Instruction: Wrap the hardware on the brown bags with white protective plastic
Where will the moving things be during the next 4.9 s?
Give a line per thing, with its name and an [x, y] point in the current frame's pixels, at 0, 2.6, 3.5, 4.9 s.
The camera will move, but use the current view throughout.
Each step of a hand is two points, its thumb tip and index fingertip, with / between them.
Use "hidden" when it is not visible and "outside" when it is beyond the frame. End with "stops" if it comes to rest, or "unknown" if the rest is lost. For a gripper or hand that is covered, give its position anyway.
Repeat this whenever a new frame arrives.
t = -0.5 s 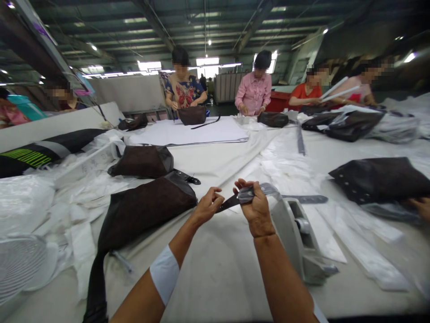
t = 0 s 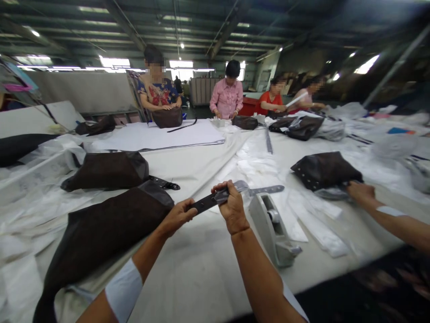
brown suede bag with strap: [107, 229] [135, 255] outside [81, 276]
long translucent plastic sleeve: [235, 188] [220, 258] [224, 252] [227, 233]
left hand: [200, 211]/[197, 213] [234, 206]/[237, 193] [190, 320]/[197, 322] [175, 236]/[181, 231]
right hand: [228, 179]/[225, 186] [199, 294]/[194, 314] [207, 261]/[201, 280] [221, 218]/[209, 219]

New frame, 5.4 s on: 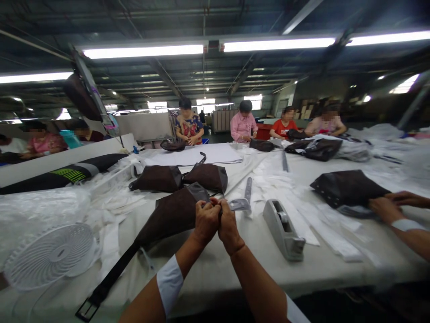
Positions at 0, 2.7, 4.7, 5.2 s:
brown suede bag with strap: [175, 212] [283, 159] stops
long translucent plastic sleeve: [236, 205] [279, 180] stops
brown suede bag with strap: [207, 177] [209, 175] [190, 194] [180, 205]
left hand: [221, 211]/[223, 207] [200, 186]/[196, 178] [150, 215]/[153, 209] [147, 224]/[146, 221]
right hand: [223, 200]/[216, 198] [221, 193]/[221, 189] [222, 189]/[219, 181] [215, 200]/[213, 203]

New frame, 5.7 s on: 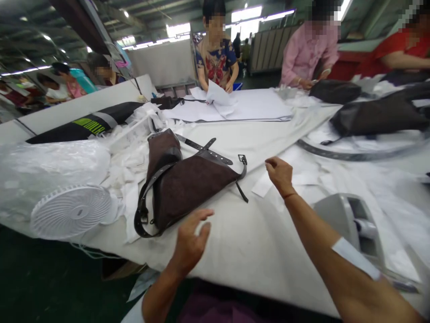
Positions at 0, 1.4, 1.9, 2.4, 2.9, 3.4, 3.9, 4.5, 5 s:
small translucent plastic sleeve: hidden [272, 184] [290, 220] [299, 258] [286, 272] [275, 283] [274, 283] [290, 258] [274, 230]
left hand: [205, 223]/[211, 213] [269, 176]/[267, 180] [283, 209]/[282, 208] [282, 255]/[269, 259] [284, 244]/[274, 246] [285, 263]/[271, 260] [283, 267]/[272, 263] [246, 198]/[243, 197] [245, 186]/[243, 188]
right hand: [267, 164]/[265, 161] [302, 206]/[302, 200] [294, 206]/[290, 206] [296, 227]/[299, 228] [296, 251]/[299, 237] [294, 275]/[284, 265] [289, 286]/[279, 271] [293, 243]/[287, 245] [273, 211]/[270, 214]

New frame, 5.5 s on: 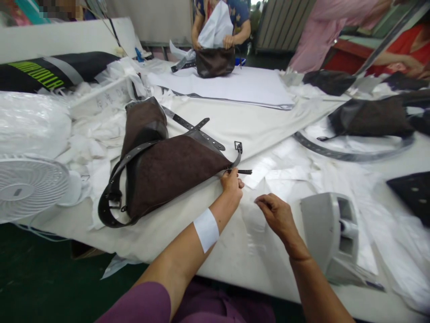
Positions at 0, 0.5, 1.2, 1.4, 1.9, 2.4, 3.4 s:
small translucent plastic sleeve: [256, 220] [253, 219] [246, 217] [245, 218] [236, 218] [233, 205] [230, 201]
left hand: [238, 167]/[234, 173] [245, 187]/[242, 188] [240, 192]/[240, 193] [239, 196]/[239, 196] [231, 206]/[229, 207] [228, 193]/[224, 196] [227, 189]/[223, 191]
right hand: [259, 202]/[256, 204] [250, 204]/[248, 207] [247, 203]/[246, 205] [244, 203]/[245, 204] [235, 203]/[239, 207] [231, 186]/[230, 188] [230, 188]/[233, 194]

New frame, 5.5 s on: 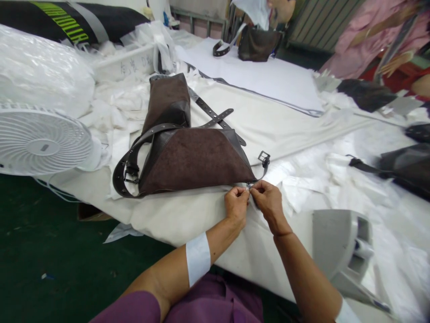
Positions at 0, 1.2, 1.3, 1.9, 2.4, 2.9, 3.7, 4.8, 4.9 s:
small translucent plastic sleeve: [251, 201] [245, 193] [245, 192] [244, 194] [243, 201] [241, 205] [236, 209] stops
left hand: [249, 191]/[248, 192] [247, 193]/[250, 189] [245, 193]/[249, 186] [230, 241]/[250, 235] [255, 188]/[246, 190] [251, 190]/[242, 190] [248, 191]/[241, 191] stops
right hand: [251, 189]/[252, 191] [245, 182]/[249, 184] [245, 181]/[251, 184] [247, 180]/[252, 183] [250, 184]/[252, 189] [305, 208]/[302, 205] [367, 264]/[374, 268] outside outside

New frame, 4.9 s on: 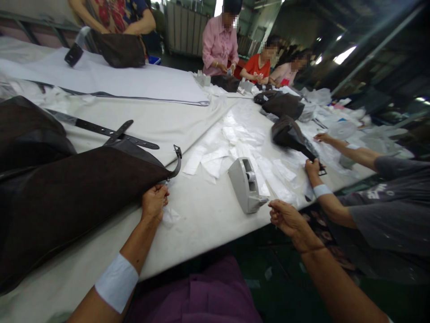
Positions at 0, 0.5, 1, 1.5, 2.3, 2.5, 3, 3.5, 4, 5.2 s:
small translucent plastic sleeve: [169, 206] [171, 205] [166, 193] [166, 198] [163, 202] [166, 201] [170, 214] [163, 202] [175, 200] [179, 201]
piece of clear tape: [268, 205] [234, 219] [164, 187] [163, 188] [163, 189] [164, 190] hidden hidden hidden hidden
left hand: [169, 186]/[165, 188] [167, 186]/[165, 187] [165, 189]/[166, 189] [162, 190]/[166, 189] [163, 190]/[165, 191] [163, 191]/[163, 192] [166, 194]/[162, 195] [164, 194]/[158, 199] [156, 205]/[160, 196] [162, 198]/[161, 200]
right hand: [269, 204]/[272, 206] [229, 218]/[231, 220] [165, 188]/[167, 191] [163, 187]/[169, 190] [161, 189]/[171, 190] [164, 188]/[175, 190] [181, 184]/[183, 185] [162, 194]/[166, 198] [166, 193]/[168, 195] [172, 196]/[174, 201]

